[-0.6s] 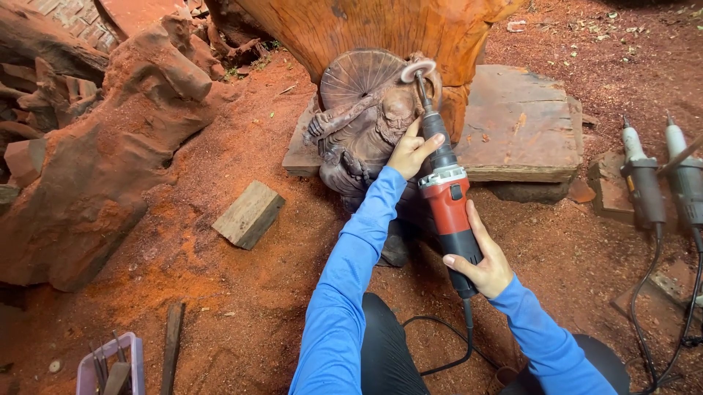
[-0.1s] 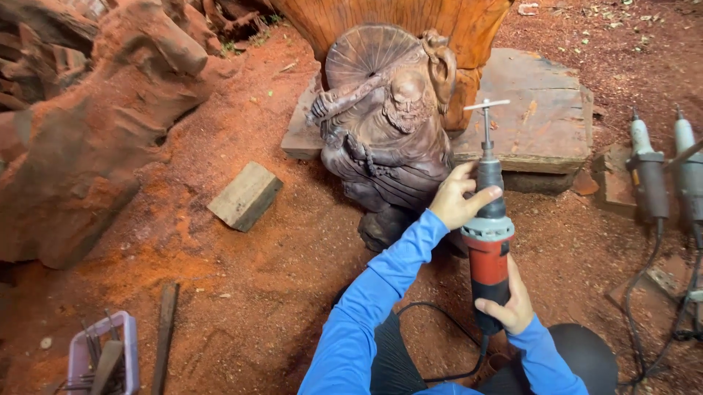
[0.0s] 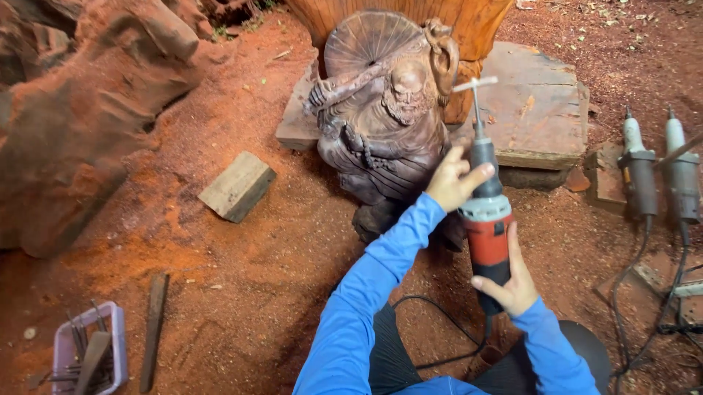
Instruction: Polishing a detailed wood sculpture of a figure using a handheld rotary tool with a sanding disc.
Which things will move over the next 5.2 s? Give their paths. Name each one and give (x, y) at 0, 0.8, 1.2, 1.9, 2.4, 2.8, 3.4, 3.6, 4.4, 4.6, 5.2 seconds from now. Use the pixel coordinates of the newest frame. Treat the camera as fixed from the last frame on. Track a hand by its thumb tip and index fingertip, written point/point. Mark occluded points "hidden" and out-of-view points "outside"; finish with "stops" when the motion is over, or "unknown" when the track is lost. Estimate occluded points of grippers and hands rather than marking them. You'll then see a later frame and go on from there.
red and black rotary tool with sanding disc: (485, 213) (446, 167) (446, 171) (435, 170) (436, 173) (433, 170) stops
left hand: (489, 170)/(481, 177) (446, 112)/(445, 122) (446, 121)/(441, 137) (440, 124)/(435, 136) (439, 125)/(436, 137) (433, 126)/(432, 139) (426, 127)/(427, 138) (422, 129)/(423, 142) (422, 132)/(424, 136) (422, 130)/(423, 125) (420, 130)/(424, 130)
right hand: (470, 282)/(508, 224) (432, 232)/(465, 173) (435, 239)/(466, 179) (424, 238)/(456, 179) (424, 239)/(456, 180) (426, 240)/(455, 176) (425, 240)/(453, 174) (427, 244)/(452, 179) (431, 247)/(452, 180) stops

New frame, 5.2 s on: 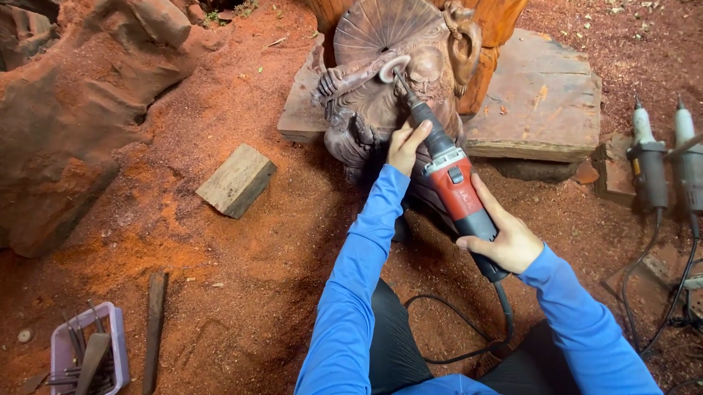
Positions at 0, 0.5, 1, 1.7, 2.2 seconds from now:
red and black rotary tool with sanding disc: (447, 170) (444, 171) (453, 184) (533, 281) (575, 248)
left hand: (435, 125)/(438, 124) (433, 125)/(435, 130) (464, 137)/(451, 144) (527, 240)/(525, 234) (368, 73)/(357, 56)
right hand: (454, 247)/(472, 175) (452, 249)/(473, 178) (439, 253)/(479, 196) (537, 317)/(521, 280) (564, 281)/(553, 248)

